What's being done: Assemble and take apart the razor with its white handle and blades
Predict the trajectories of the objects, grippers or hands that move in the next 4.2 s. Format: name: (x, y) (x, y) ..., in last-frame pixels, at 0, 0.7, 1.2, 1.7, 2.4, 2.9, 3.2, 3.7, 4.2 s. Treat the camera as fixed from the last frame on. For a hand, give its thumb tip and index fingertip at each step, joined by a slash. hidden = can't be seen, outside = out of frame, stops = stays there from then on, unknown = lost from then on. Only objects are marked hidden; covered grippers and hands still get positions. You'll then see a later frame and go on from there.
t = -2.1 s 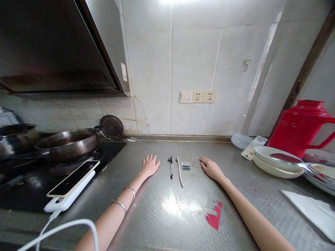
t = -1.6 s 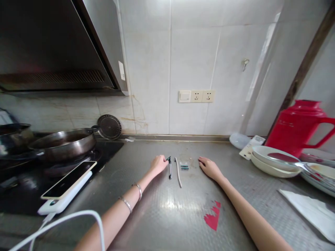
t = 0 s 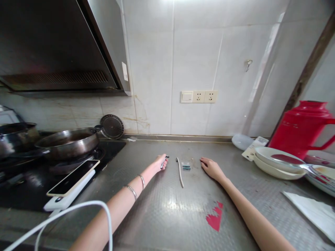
black and silver razor handle: (163, 162) (165, 163) (165, 163) (167, 158) (168, 159) (169, 159) stops
dark razor blade cartridge: (167, 157) (169, 158) (168, 155) (169, 152) (170, 153) (171, 152) (173, 154) stops
left hand: (166, 155)/(167, 160) (168, 157)/(168, 161) (167, 154)/(168, 162) (169, 153)/(170, 163) (171, 155)/(171, 164) (172, 156)/(171, 165) (174, 159)/(173, 167) stops
right hand: (202, 163)/(199, 160) (202, 163)/(199, 161) (200, 160)/(197, 156) (173, 151)/(171, 153) (173, 153)/(171, 154) (174, 153)/(172, 154) (176, 155)/(175, 155) stops

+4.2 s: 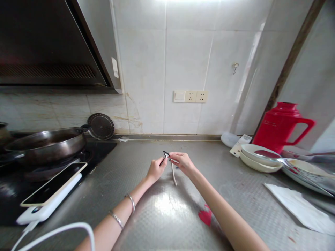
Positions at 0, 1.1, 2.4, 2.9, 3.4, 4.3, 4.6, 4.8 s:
black and silver razor handle: (163, 160) (162, 158) (159, 155) (155, 154) (158, 155) (161, 157) (162, 157) (163, 159)
white toothbrush: (173, 172) (173, 172) (173, 172) (173, 172) (173, 172) (179, 150) stops
left hand: (167, 159)/(166, 167) (165, 157)/(164, 165) (162, 154)/(162, 162) (157, 151)/(159, 160) (160, 153)/(161, 162) (165, 157)/(166, 160) (167, 159)/(166, 159) (169, 160)/(167, 160)
right hand: (170, 155)/(169, 155) (170, 153)/(168, 153) (170, 151)/(169, 152) (164, 154)/(162, 155) (172, 159)/(175, 163) (183, 154)/(180, 158) (184, 151)/(181, 152) (183, 154)/(179, 154)

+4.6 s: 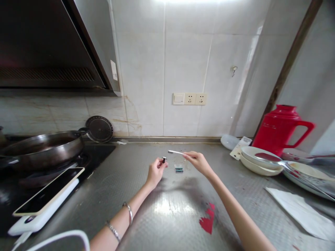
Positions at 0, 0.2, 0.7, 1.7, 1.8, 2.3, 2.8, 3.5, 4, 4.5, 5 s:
black and silver razor handle: (162, 162) (163, 164) (164, 165) (165, 165) (165, 165) (166, 166) (166, 167) (166, 166) (162, 161) (162, 158) (164, 159)
white toothbrush: (181, 154) (181, 156) (182, 158) (183, 159) (184, 159) (181, 159) (182, 159) (183, 159) (181, 151) (177, 163) (174, 173)
left hand: (167, 163)/(165, 163) (169, 164)/(166, 165) (171, 166)/(168, 166) (171, 166)/(169, 167) (171, 166)/(169, 167) (172, 167)/(169, 168) (173, 168)/(170, 169) (173, 167)/(170, 168) (166, 160)/(166, 163) (160, 160)/(166, 162) (163, 161)/(166, 165)
right hand: (184, 156)/(181, 156) (183, 158)/(179, 158) (184, 159)/(181, 159) (185, 161)/(181, 160) (185, 160)/(182, 159) (184, 160)/(181, 159) (184, 161)/(181, 160) (185, 160)/(182, 160) (182, 156)/(178, 152) (178, 173)/(174, 163) (174, 181)/(173, 168)

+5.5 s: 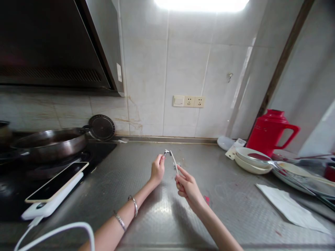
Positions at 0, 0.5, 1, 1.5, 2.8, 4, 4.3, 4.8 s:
white toothbrush: (175, 165) (175, 167) (176, 167) (175, 165) (174, 166) (184, 150) (184, 153) (180, 159)
right hand: (175, 176)/(175, 165) (175, 177)/(176, 167) (176, 176)/(176, 166) (175, 175)/(175, 165) (174, 175)/(175, 165) (186, 151)/(184, 161) (187, 152)/(188, 164) (182, 156)/(187, 167)

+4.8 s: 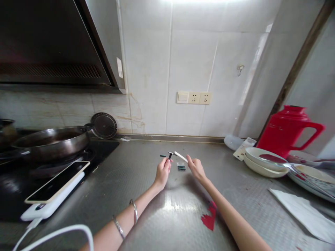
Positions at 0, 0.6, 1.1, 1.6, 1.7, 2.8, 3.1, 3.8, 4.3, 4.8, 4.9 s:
black and silver razor handle: (169, 158) (172, 165) (173, 165) (169, 156) (169, 156) (169, 162) (170, 161) (170, 161) (169, 158) stops
white toothbrush: (185, 160) (185, 158) (184, 160) (185, 151) (185, 151) (184, 159) (188, 158) (190, 159) (185, 155) (176, 170) (172, 177)
right hand: (186, 156)/(192, 168) (188, 155)/(192, 168) (187, 156)/(191, 168) (190, 151)/(190, 162) (190, 150)/(189, 160) (190, 154)/(197, 165) (193, 154)/(199, 165) (194, 154)/(201, 165) (186, 161)/(184, 164) (177, 179)/(174, 180) (176, 182)/(172, 184)

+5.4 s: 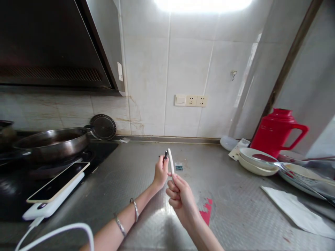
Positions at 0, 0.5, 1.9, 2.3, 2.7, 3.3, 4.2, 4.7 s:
white toothbrush: (172, 167) (173, 162) (169, 171) (169, 170) (170, 171) (172, 168) (185, 146) (183, 156)
right hand: (173, 174)/(170, 176) (173, 170)/(172, 175) (171, 176)/(168, 178) (170, 175)/(168, 178) (171, 175)/(169, 177) (172, 174)/(170, 176) (187, 149)/(183, 155) (183, 151)/(191, 164)

